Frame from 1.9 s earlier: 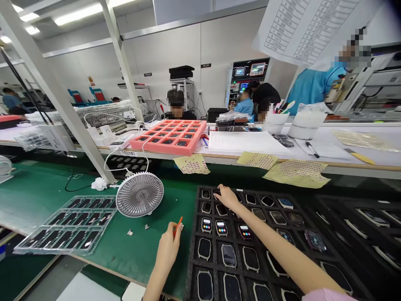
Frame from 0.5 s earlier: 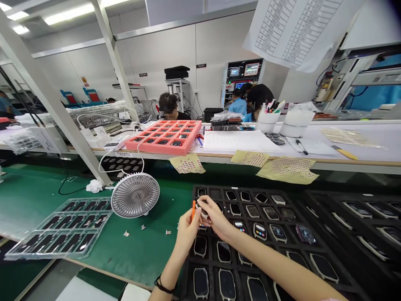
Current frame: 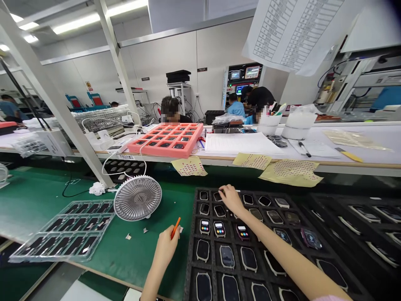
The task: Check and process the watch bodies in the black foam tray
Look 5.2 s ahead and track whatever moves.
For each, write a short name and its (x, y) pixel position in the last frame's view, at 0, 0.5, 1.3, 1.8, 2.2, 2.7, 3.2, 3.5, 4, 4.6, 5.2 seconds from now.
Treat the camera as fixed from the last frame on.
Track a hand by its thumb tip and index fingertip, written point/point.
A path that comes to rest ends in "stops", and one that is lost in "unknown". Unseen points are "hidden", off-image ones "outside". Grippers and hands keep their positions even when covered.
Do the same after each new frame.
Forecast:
orange pry tool: (175, 227) (203, 221) (215, 218) (206, 208) (180, 218) (180, 222) (219, 219) stops
silver watch body: (232, 198) (228, 198) (222, 213) (219, 212) (232, 189) (234, 197) stops
silver watch body: (248, 199) (248, 199) (248, 199) (248, 199) (248, 199) (247, 197) (230, 205) (223, 216) (218, 226) (222, 217) (221, 218)
left hand: (179, 226)/(177, 239) (200, 223)/(204, 229) (215, 220)/(217, 233) (212, 212)/(210, 225) (187, 218)/(182, 231) (181, 222)/(181, 231) (216, 223)/(220, 235) (217, 222)/(220, 237) (217, 221)/(219, 238) (214, 224)/(217, 240) (214, 224)/(216, 240)
right hand: (222, 192)/(220, 192) (223, 192)/(223, 194) (215, 202)/(217, 209) (211, 204)/(212, 206) (228, 188)/(228, 188) (245, 195)/(243, 194) (228, 197)/(225, 199) (217, 204)/(219, 211) (209, 215)/(215, 226) (215, 205)/(217, 211) (214, 205)/(215, 212)

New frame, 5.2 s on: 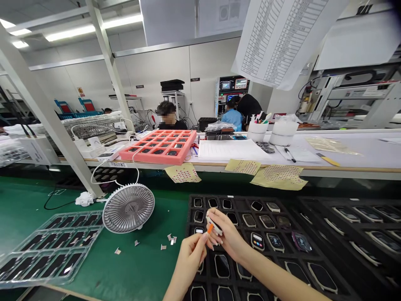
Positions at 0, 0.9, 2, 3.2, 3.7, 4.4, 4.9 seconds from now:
orange pry tool: (210, 228) (213, 228) (169, 240) (222, 233) (219, 230) (170, 239) (170, 240)
silver watch body: (215, 226) (217, 225) (242, 203) stops
silver watch body: (257, 206) (257, 206) hidden (228, 229) (228, 228) (256, 201) (257, 204)
left hand: (208, 232)/(211, 249) (212, 233)/(212, 252) (176, 238)/(172, 252) (221, 237)/(223, 256) (217, 233)/(220, 252) (175, 237)/(172, 252) (173, 238)/(174, 244)
right hand: (208, 212)/(209, 219) (211, 214)/(214, 226) (244, 197)/(244, 199) (222, 214)/(223, 221) (220, 215)/(223, 224) (254, 196)/(254, 198) (262, 194)/(265, 197)

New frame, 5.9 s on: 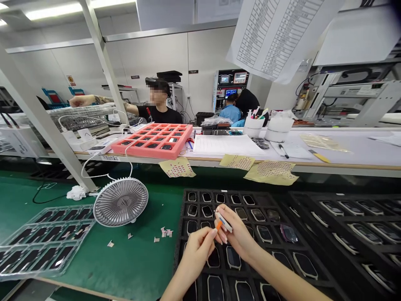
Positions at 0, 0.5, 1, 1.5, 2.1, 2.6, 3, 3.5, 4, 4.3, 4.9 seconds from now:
orange pry tool: (219, 226) (217, 226) (168, 228) (162, 233) (182, 234) (228, 230) (227, 231) (225, 230) (225, 233) (227, 232) (192, 222)
silver watch body: (224, 222) (221, 225) (246, 197) (263, 198) stops
purple watch body: (273, 215) (273, 215) hidden hidden (274, 210) (236, 226) (233, 227) (233, 229) (233, 228) (235, 230) (244, 212)
left hand: (217, 228)/(220, 244) (214, 226)/(217, 244) (177, 228)/(169, 241) (167, 231)/(166, 238) (188, 233)/(189, 234) (227, 233)/(230, 251) (227, 233)/(229, 253) (223, 233)/(225, 252) (224, 234)/(227, 253) (227, 235)/(230, 253) (202, 221)/(200, 235)
right hand: (218, 208)/(220, 218) (217, 210)/(217, 215) (240, 187)/(241, 193) (262, 193)/(261, 196) (263, 203)/(267, 206) (232, 211)/(230, 212) (227, 214)/(227, 219) (225, 215)/(223, 213) (227, 214)/(224, 213) (228, 215)/(221, 211) (245, 203)/(241, 201)

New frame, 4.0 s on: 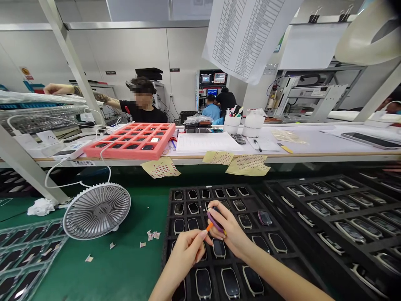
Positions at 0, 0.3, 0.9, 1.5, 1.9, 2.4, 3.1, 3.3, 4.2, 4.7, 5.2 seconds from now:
orange pry tool: (209, 227) (210, 227) (177, 222) (153, 229) (155, 232) (203, 226) (206, 225) (205, 227) (187, 225) (150, 232) (156, 234)
purple watch body: (216, 222) (217, 223) (226, 205) (253, 202) stops
silver watch body: (239, 205) (239, 205) (239, 205) (239, 205) (238, 204) (212, 218) (210, 223) (209, 223) (212, 220) (237, 201) hidden
left hand: (207, 229)/(211, 246) (211, 229)/(214, 246) (187, 220)/(186, 234) (163, 227)/(160, 241) (160, 228)/(159, 233) (201, 229)/(204, 239) (205, 229)/(207, 246) (204, 229)/(207, 246) (192, 222)/(189, 236) (155, 230)/(151, 240) (163, 231)/(159, 242)
right hand: (210, 209)/(207, 209) (210, 210)/(204, 207) (226, 196)/(223, 195) (247, 199)/(246, 201) (233, 202)/(240, 205) (211, 206)/(208, 205) (204, 207)/(200, 211) (204, 208)/(198, 210) (210, 204)/(208, 205) (232, 197)/(233, 200) (230, 200)/(228, 198)

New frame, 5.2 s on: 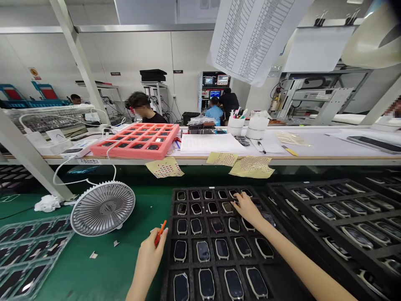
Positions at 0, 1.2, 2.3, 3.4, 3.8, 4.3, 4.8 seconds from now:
orange pry tool: (160, 232) (173, 225) (206, 228) (170, 231) (158, 232) (188, 225) (199, 223)
silver watch body: (227, 207) (223, 204) (211, 223) (223, 201) (225, 204) (227, 208) (227, 208)
silver watch body: (212, 207) (212, 207) (212, 207) (212, 207) (212, 207) (206, 207) (203, 219)
left hand: (167, 229)/(163, 241) (175, 230)/(177, 234) (203, 231)/(207, 246) unknown
right hand: (233, 201)/(231, 199) (219, 205)/(218, 203) (206, 209)/(207, 215) (220, 197)/(220, 200) (214, 204)/(211, 204) (203, 201)/(200, 202) (197, 208)/(199, 212)

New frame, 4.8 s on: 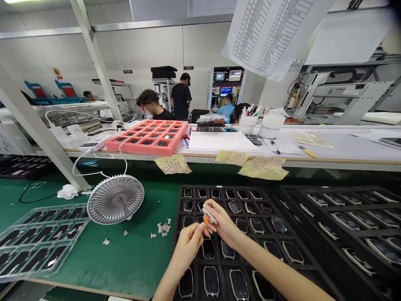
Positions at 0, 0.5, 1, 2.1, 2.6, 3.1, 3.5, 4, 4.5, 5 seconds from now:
orange pry tool: (206, 221) (205, 221) (189, 219) (167, 228) (192, 219) (193, 220) (192, 221) (192, 221) (175, 228) (160, 225)
silver watch body: (210, 217) (209, 219) (204, 216) hidden (219, 207) stops
silver watch body: (201, 206) (201, 206) hidden (202, 206) (196, 212) (198, 216) (197, 218) (197, 218) (193, 212) (201, 205)
left hand: (206, 222)/(207, 237) (204, 223)/(206, 237) (198, 219)/(196, 232) (170, 224)/(171, 229) (191, 221)/(194, 233) (192, 223)/(194, 237) (191, 224)/(194, 238) (191, 224)/(193, 236) (182, 217)/(179, 228) (164, 224)/(165, 230)
right hand: (204, 205)/(206, 210) (205, 208)/(207, 211) (202, 208)/(201, 207) (200, 208)/(198, 205) (194, 206)/(192, 206) (192, 206)/(194, 211) (191, 206)/(194, 211) (191, 208)/(193, 209) (194, 199)/(193, 202) (199, 201)/(197, 202)

